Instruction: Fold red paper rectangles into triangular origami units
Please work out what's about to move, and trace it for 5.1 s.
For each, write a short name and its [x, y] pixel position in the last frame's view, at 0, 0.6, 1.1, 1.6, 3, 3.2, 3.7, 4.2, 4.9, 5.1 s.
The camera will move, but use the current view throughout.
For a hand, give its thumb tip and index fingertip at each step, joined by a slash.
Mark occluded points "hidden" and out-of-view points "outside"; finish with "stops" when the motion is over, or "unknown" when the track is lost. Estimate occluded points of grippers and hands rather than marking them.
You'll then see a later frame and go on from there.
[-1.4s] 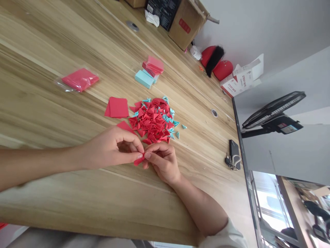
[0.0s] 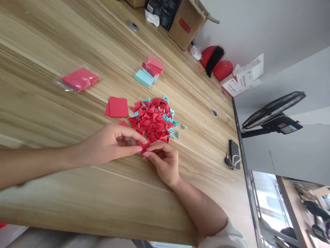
red paper folded into a triangular unit: [144, 147] [143, 147] [145, 144] [146, 147] [142, 145] [142, 147] [142, 146] [141, 153] stops
left hand: [143, 150]/[146, 146] [142, 151]/[145, 147] [142, 149]/[142, 148] [141, 151]/[140, 152] [143, 148]/[137, 144] [143, 149]/[137, 147] [143, 148]/[139, 144] [141, 156]/[140, 152] [139, 152]/[138, 159] [139, 152]/[138, 161]
right hand: [143, 153]/[146, 153] [143, 151]/[149, 151] [141, 151]/[145, 150] [147, 147]/[149, 152] [150, 148]/[145, 151] [143, 151]/[142, 155] [151, 145]/[146, 152] [142, 151]/[145, 155] [143, 155]/[147, 158] [144, 155]/[148, 159]

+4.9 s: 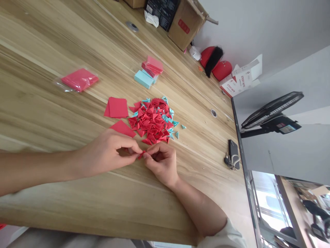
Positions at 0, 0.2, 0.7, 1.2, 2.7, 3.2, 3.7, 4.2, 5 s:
red paper folded into a triangular unit: [142, 154] [143, 154] [143, 153] [141, 151] [143, 155] [143, 153] [144, 155] [144, 145] [143, 147]
left hand: [138, 153]/[137, 160] [139, 153]/[137, 162] [139, 149]/[136, 160] [139, 152]/[141, 154] [140, 153]/[147, 154] [140, 150]/[148, 151] [140, 153]/[146, 155] [143, 147]/[141, 148] [142, 147]/[143, 153]
right hand: [142, 155]/[147, 159] [144, 156]/[148, 159] [141, 156]/[144, 159] [143, 151]/[145, 152] [140, 153]/[147, 155] [145, 149]/[147, 151] [144, 149]/[148, 154] [141, 150]/[146, 151] [144, 151]/[145, 154]

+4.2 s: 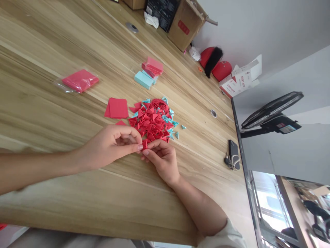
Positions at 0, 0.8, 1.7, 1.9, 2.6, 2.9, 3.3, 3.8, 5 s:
left hand: [143, 147]/[141, 149] [142, 148]/[143, 153] [144, 149]/[131, 146] [143, 145]/[129, 142] [144, 148]/[145, 151] [143, 153]/[142, 155] [142, 151]/[138, 152] [142, 153]/[141, 151] [139, 147]/[138, 152]
right hand: [141, 150]/[146, 151] [144, 151]/[145, 154] [140, 153]/[146, 156] [143, 150]/[145, 152] [148, 146]/[145, 152] [146, 147]/[145, 152] [141, 154]/[142, 157] [140, 153]/[146, 149] [144, 153]/[146, 149]

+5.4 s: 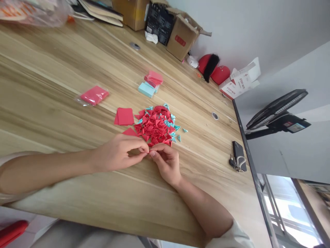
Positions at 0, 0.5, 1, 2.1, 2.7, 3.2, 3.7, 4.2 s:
red paper folded into a triangular unit: [150, 149] [149, 146] [160, 146] hidden hidden hidden hidden hidden
red paper sheet: [130, 132] [130, 132] [131, 136] [124, 151] [141, 149] [145, 149] [141, 144] [148, 148]
left hand: [145, 150]/[144, 157] [145, 146]/[145, 148] [136, 143]/[131, 138] [142, 157]/[133, 154] [147, 148]/[141, 154] [150, 151]/[138, 157] [148, 146]/[148, 146] [154, 149]/[154, 145]
right hand: [150, 152]/[149, 154] [150, 149]/[149, 150] [164, 141]/[155, 152] [151, 157]/[149, 155] [153, 151]/[157, 153] [157, 148]/[157, 151] [153, 156]/[151, 149] [157, 152]/[155, 151]

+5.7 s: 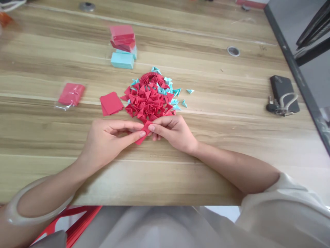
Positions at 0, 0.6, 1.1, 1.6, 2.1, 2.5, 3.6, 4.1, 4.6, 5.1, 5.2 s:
red paper sheet: [144, 132] [144, 133] [143, 135] [146, 132] [153, 121] [153, 120] [154, 120] [147, 116] [141, 128] stops
left hand: [145, 133]/[147, 128] [144, 133]/[146, 129] [145, 133]/[147, 132] [145, 133]/[147, 132] [144, 128]/[145, 122] [144, 128]/[146, 124] [143, 128]/[147, 125] [146, 129]/[142, 117] [141, 126]/[138, 111] [138, 129]/[140, 131] [137, 128]/[139, 131]
right hand: [146, 127]/[147, 135] [146, 127]/[148, 135] [146, 128]/[151, 137] [141, 141]/[151, 142] [150, 125]/[153, 131] [150, 124]/[154, 131] [144, 133]/[149, 137] [147, 127]/[153, 132] [149, 130]/[153, 134] [148, 131]/[153, 135] [147, 132]/[152, 136]

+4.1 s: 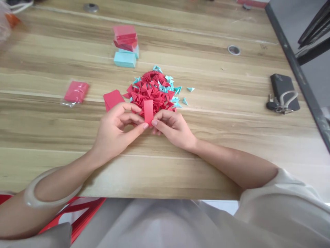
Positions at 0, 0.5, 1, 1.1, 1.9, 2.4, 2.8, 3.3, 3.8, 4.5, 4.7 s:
red paper sheet: [148, 112] [143, 124] [145, 125] [145, 125] [144, 129] [146, 125] [147, 125] [147, 124] [147, 124] [145, 128] [146, 129]
left hand: [148, 125]/[144, 113] [143, 122]/[141, 107] [140, 124]/[142, 127] [139, 124]/[141, 127] [146, 128]/[147, 128] [146, 130]/[147, 127] [145, 127]/[146, 127] [144, 128]/[144, 129] [145, 127]/[144, 130] [143, 126]/[143, 132] [144, 129]/[144, 132]
right hand: [148, 122]/[155, 128] [151, 126]/[154, 129] [149, 125]/[154, 130] [149, 127]/[153, 131] [147, 131]/[148, 129] [148, 128]/[149, 127] [148, 127]/[150, 126] [149, 127]/[153, 128] [149, 126]/[150, 128] [147, 128]/[152, 131] [147, 128]/[150, 130]

